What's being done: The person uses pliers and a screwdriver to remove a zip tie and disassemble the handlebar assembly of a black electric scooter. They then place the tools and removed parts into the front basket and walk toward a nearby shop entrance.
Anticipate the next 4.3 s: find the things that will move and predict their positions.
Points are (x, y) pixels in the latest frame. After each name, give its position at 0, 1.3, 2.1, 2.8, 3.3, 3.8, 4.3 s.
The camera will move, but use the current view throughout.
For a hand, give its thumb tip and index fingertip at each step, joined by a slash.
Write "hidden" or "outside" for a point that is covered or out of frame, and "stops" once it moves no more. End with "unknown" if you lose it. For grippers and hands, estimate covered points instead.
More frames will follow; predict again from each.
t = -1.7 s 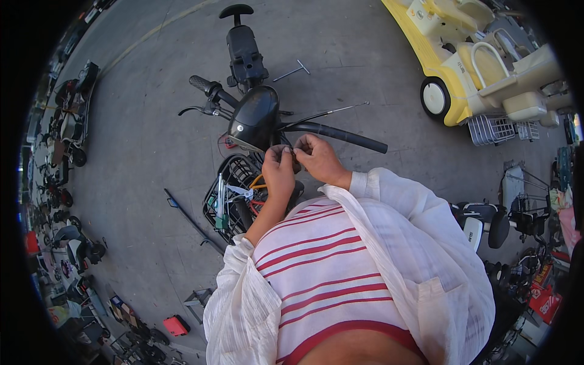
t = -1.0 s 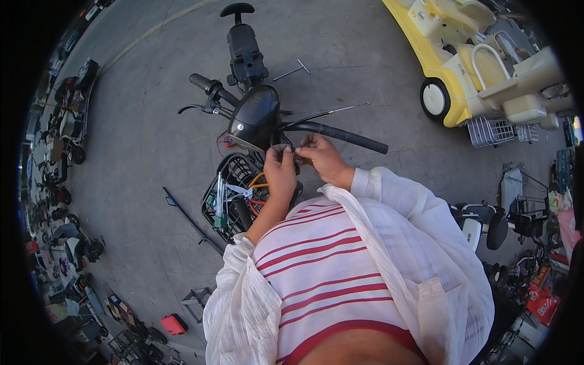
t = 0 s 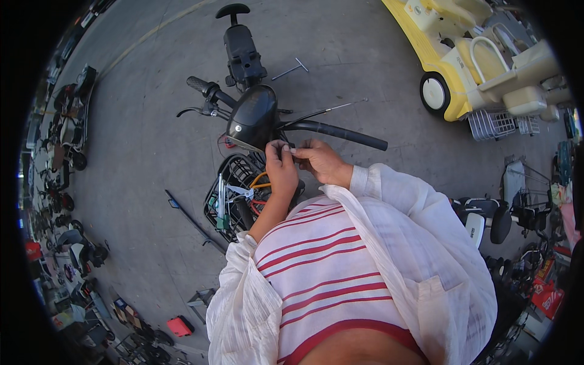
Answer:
black handlebar switch housing with wire: (299, 187) (299, 187) (299, 187) (295, 182) (298, 177) stops
left hand: (286, 147)/(285, 144) (281, 146)/(281, 145) (277, 149)/(276, 148) (272, 154)/(271, 152) (276, 152)/(273, 151) stops
right hand: (294, 148)/(299, 150) (290, 147)/(291, 150) (362, 125)/(357, 131) (313, 143)/(300, 148) (311, 149)/(303, 159) (309, 149)/(317, 150) (311, 149)/(317, 150)

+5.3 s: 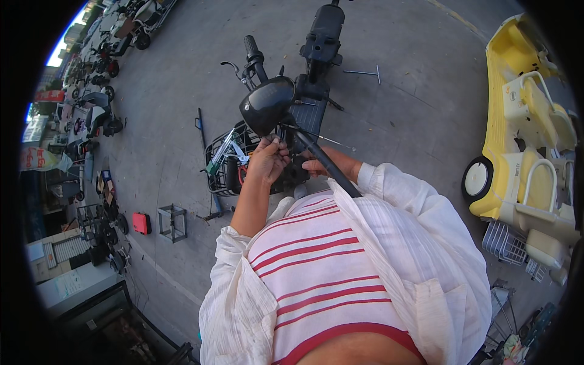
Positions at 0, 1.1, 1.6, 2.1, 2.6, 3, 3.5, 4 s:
left hand: (278, 139)/(276, 138) (283, 140)/(283, 138) (287, 141)/(288, 140) stops
right hand: (303, 164)/(304, 166) (295, 157)/(292, 152) (293, 154)/(294, 146) (294, 150)/(294, 147) (294, 145)/(292, 151) (296, 143)/(294, 150) (296, 147)/(295, 152) (308, 152)/(308, 154)

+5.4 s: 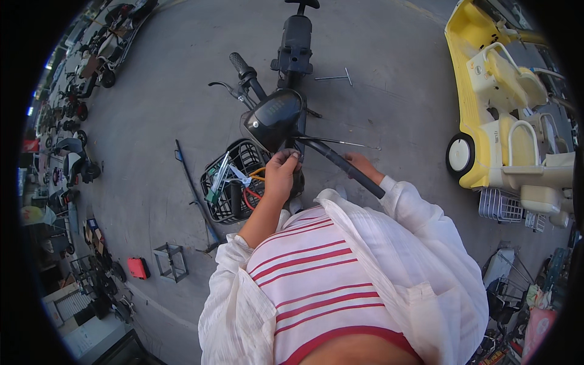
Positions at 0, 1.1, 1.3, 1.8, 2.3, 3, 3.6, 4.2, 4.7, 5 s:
right hand: (337, 159)/(338, 165) (303, 160)/(303, 163) (303, 160)/(303, 163) (300, 161)/(297, 163) (301, 167)/(299, 164) (305, 176)/(297, 170) (316, 165)/(303, 173) (315, 164)/(298, 171) stops

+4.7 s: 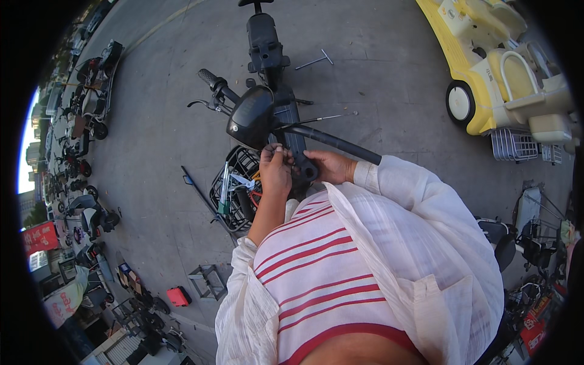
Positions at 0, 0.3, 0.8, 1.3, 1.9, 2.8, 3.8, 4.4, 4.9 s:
black handlebar switch housing with wire: (307, 171) (308, 170) (308, 170) (308, 170) (307, 170) (300, 183) stops
left hand: (281, 148)/(280, 146) (279, 146)/(279, 145) (279, 146)/(278, 145) (279, 148)/(279, 146) (279, 147)/(278, 145) (278, 151)/(279, 147) (261, 176)/(272, 166) (270, 183)/(274, 168) (255, 180)/(259, 166)
right hand: (305, 149)/(293, 159) (305, 150)/(293, 159) (305, 149)/(294, 159) (305, 151)/(294, 161) (305, 152)/(294, 161) (282, 142)/(284, 146) (299, 145)/(299, 150) (302, 138)/(300, 147) (287, 196)/(283, 183)

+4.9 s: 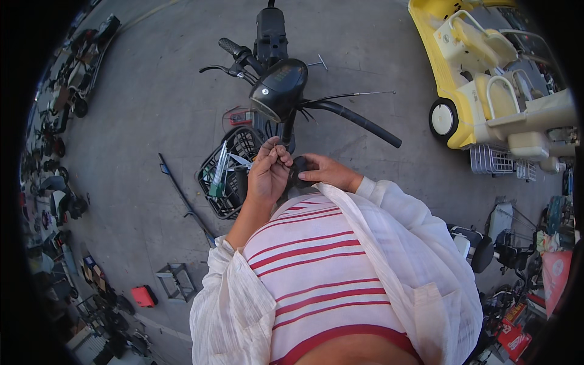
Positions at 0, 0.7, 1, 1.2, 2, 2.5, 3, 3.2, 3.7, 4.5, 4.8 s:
black handlebar switch housing with wire: (300, 171) (319, 161) (338, 164) (363, 168) (389, 143) (385, 162) (376, 157) (374, 155) (379, 143) (361, 122) (349, 114)
left hand: (272, 152)/(277, 139) (309, 174)/(307, 161) (333, 177)/(332, 161) (357, 171)/(358, 159) (368, 156)/(365, 153) (395, 166)/(387, 145) (391, 160)/(383, 149) (392, 158)/(383, 147) (373, 148)/(371, 146) (325, 178)/(325, 176) (313, 184)/(313, 182)
right hand: (301, 175)/(294, 163) (325, 165)/(320, 150) (350, 167)/(342, 152) (382, 168)/(373, 153) (416, 133)/(397, 129) (409, 146)/(397, 152) (395, 166)/(388, 140) (392, 164)/(385, 141) (393, 149)/(383, 147) (367, 118)/(365, 138) (353, 110)/(351, 131)

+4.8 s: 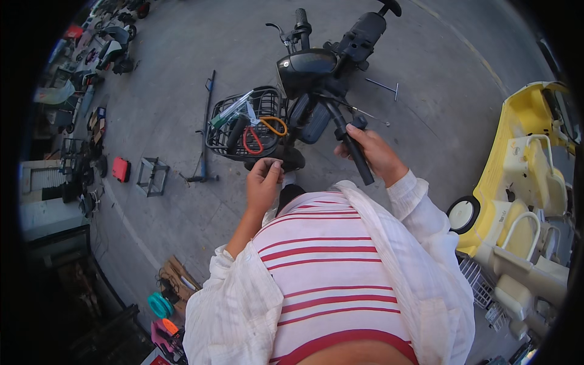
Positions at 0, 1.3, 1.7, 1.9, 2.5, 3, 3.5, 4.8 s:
black rubber handlebar grip: (236, 133) (244, 127) (243, 120) (264, 130) (379, 213) (378, 199) (379, 197) (400, 211)
left hand: (278, 163)/(281, 164) (247, 136)/(240, 126) (243, 128)/(246, 116) (259, 141)/(268, 126) (232, 103)/(237, 104) (228, 101)/(233, 103) (228, 104)/(232, 105) (240, 124)/(231, 115)
right hand: (352, 125)/(342, 144) (361, 162)/(349, 165) (281, 144)/(289, 133) (260, 147)/(270, 133) (368, 224)/(383, 218) (371, 210)/(389, 199) (371, 209)/(379, 201) (378, 207)/(362, 206)

